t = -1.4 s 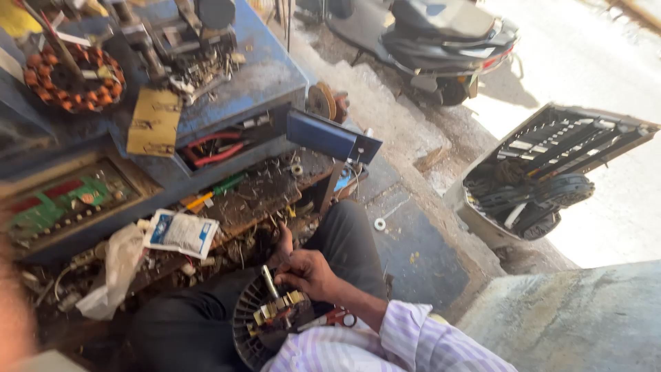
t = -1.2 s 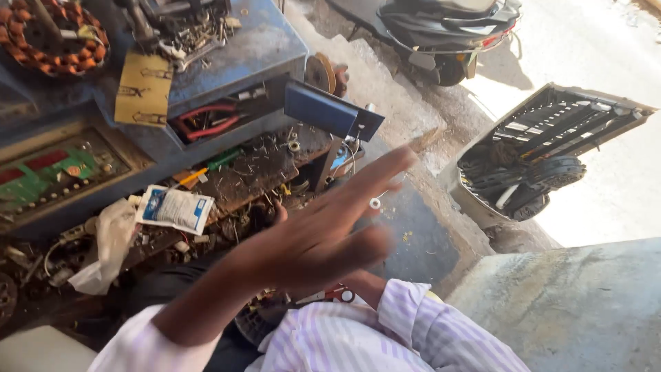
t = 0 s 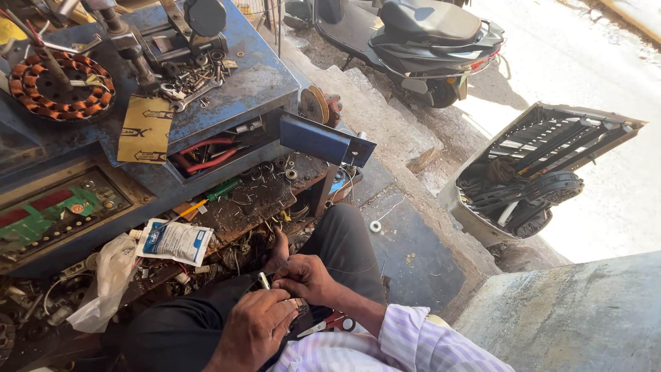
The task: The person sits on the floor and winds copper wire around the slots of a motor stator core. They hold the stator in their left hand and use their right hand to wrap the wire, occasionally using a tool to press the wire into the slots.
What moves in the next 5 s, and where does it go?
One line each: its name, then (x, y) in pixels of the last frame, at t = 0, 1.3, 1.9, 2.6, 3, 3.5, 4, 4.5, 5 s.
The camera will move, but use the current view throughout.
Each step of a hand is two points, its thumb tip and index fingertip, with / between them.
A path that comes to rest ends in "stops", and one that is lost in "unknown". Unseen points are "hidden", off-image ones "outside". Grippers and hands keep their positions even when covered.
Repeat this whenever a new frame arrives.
motor stator core with metal shaft: (286, 305) (274, 307) (262, 314) (267, 315) (264, 323) (266, 318) (259, 317) (272, 317) (266, 324)
left hand: (294, 315)/(291, 306) (260, 303)/(259, 296) (264, 303)/(262, 298) (280, 323)/(276, 316) (270, 295)/(265, 290) (259, 289)/(255, 287) (255, 311)/(250, 310) (279, 339)/(277, 331) (264, 306)/(264, 305)
right hand: (276, 288)/(281, 282) (282, 333)/(278, 323) (270, 270)/(269, 265) (292, 279)/(294, 271) (287, 311)/(282, 311) (269, 283)/(272, 280) (277, 276)/(275, 271) (309, 296)/(304, 293) (268, 327)/(269, 326)

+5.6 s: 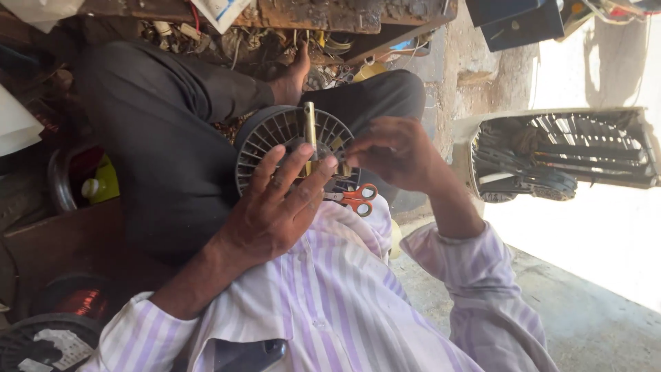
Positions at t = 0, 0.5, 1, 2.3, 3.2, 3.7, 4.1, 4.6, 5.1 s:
motor stator core with metal shaft: (314, 165) (316, 176) (319, 171) (323, 179) (316, 169) (322, 164) (312, 169) (327, 163) (329, 165)
left hand: (313, 195)/(314, 182) (325, 151)/(321, 142) (341, 143)/(328, 134) (341, 141)/(321, 131) (330, 144)/(315, 133) (328, 188)/(322, 182) (325, 138)/(327, 130) (336, 133)/(325, 129) (325, 165)/(324, 163)
right hand: (353, 169)/(352, 161) (324, 190)/(341, 188) (335, 137)/(338, 132) (362, 121)/(369, 121) (338, 161)/(341, 159) (355, 146)/(358, 140) (338, 170)/(341, 168) (346, 115)/(348, 110) (347, 128)/(348, 123)

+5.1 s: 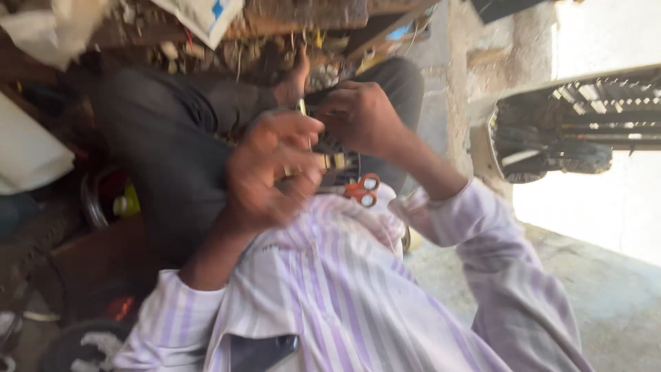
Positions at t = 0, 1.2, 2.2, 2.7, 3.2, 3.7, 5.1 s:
motor stator core with metal shaft: (311, 161) (309, 168) (311, 162) (309, 163) (303, 166) (308, 161) (296, 170)
left hand: (308, 161)/(306, 160) (330, 182)/(326, 179) (316, 124)/(309, 122) (315, 193)/(317, 187) (318, 139)/(306, 135) (311, 200)/(312, 190) (321, 145)/(315, 135)
right hand: (332, 125)/(332, 120) (379, 128)/(386, 122) (328, 111)/(330, 103) (357, 176)/(354, 167) (330, 165)/(331, 160) (360, 151)/(363, 147) (324, 158)/(329, 158)

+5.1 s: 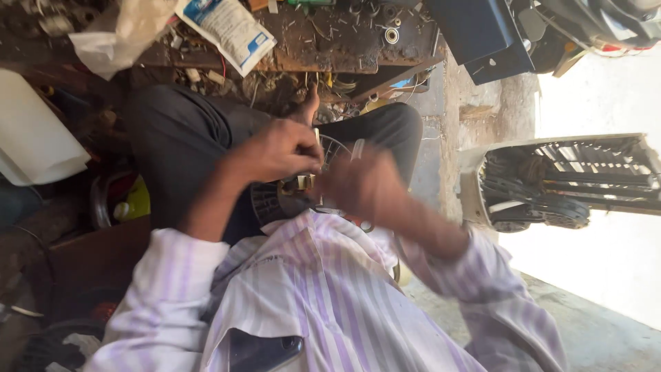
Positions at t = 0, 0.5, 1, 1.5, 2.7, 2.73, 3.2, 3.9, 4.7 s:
motor stator core with metal shaft: (311, 183) (316, 176) (320, 178) (320, 181) (322, 183) (321, 182) (325, 175) (325, 180) (324, 182)
left hand: (336, 163)/(331, 153) (327, 150)/(317, 146) (320, 193)/(318, 188) (325, 198)/(330, 183) (322, 200)/(331, 193) (322, 199)/(332, 189) (337, 159)/(328, 156) (331, 153)/(321, 146) (333, 174)/(327, 171)
right hand: (336, 175)/(340, 175) (340, 132)/(342, 126) (346, 159)/(343, 151) (351, 185)/(351, 179) (354, 193)/(354, 186) (352, 180)/(352, 172) (363, 145)/(372, 138) (336, 147)/(341, 142) (338, 140)/(336, 135)

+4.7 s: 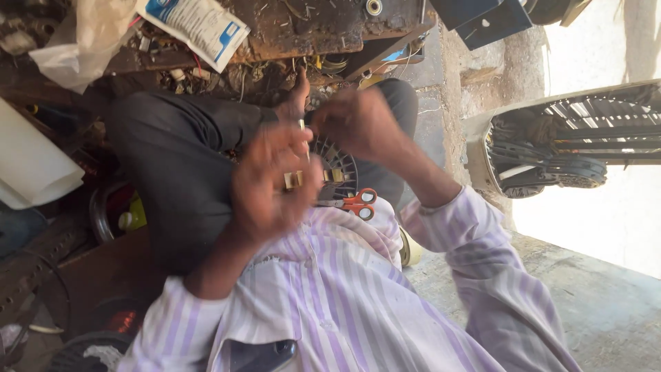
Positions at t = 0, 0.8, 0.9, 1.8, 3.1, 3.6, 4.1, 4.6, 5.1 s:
left hand: (318, 169)/(311, 167) (326, 148)/(310, 139) (319, 165)/(315, 155) (308, 184)/(314, 172) (318, 187)/(314, 182) (322, 187)/(317, 178) (321, 203)/(325, 192) (327, 148)/(312, 142) (317, 202)/(316, 196)
right hand: (324, 130)/(322, 126) (318, 148)/(320, 143) (313, 189)/(322, 183) (338, 154)/(334, 148) (339, 138)/(336, 129) (371, 136)/(379, 128) (393, 162)/(402, 161) (320, 137)/(327, 133) (356, 185)/(355, 177)

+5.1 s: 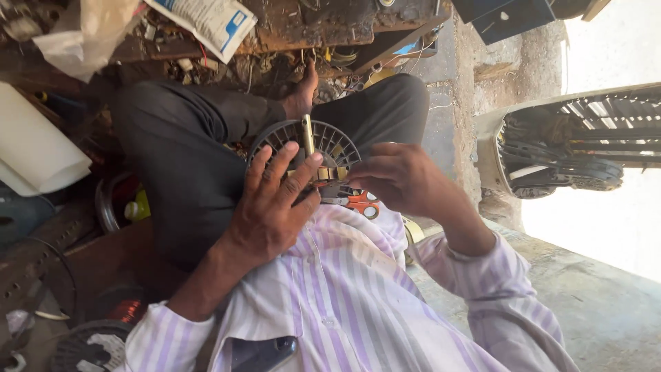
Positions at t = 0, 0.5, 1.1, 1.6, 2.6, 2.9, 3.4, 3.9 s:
motor stator core with metal shaft: (313, 174) (318, 171) (326, 168) (332, 184) (323, 163) (319, 161) (320, 167) (318, 167)
left hand: (318, 201)/(316, 194) (332, 195)/(340, 174) (344, 189)/(353, 179) (332, 194)/(334, 176) (321, 176)/(320, 173) (313, 177)/(314, 167) (306, 178)/(306, 167) (321, 190)/(324, 177)
right hand: (357, 184)/(356, 176) (339, 129)/(344, 106) (328, 185)/(329, 166) (337, 198)/(354, 171) (340, 170)/(335, 157) (342, 167)/(320, 141) (357, 186)/(344, 166) (397, 195)/(391, 191)

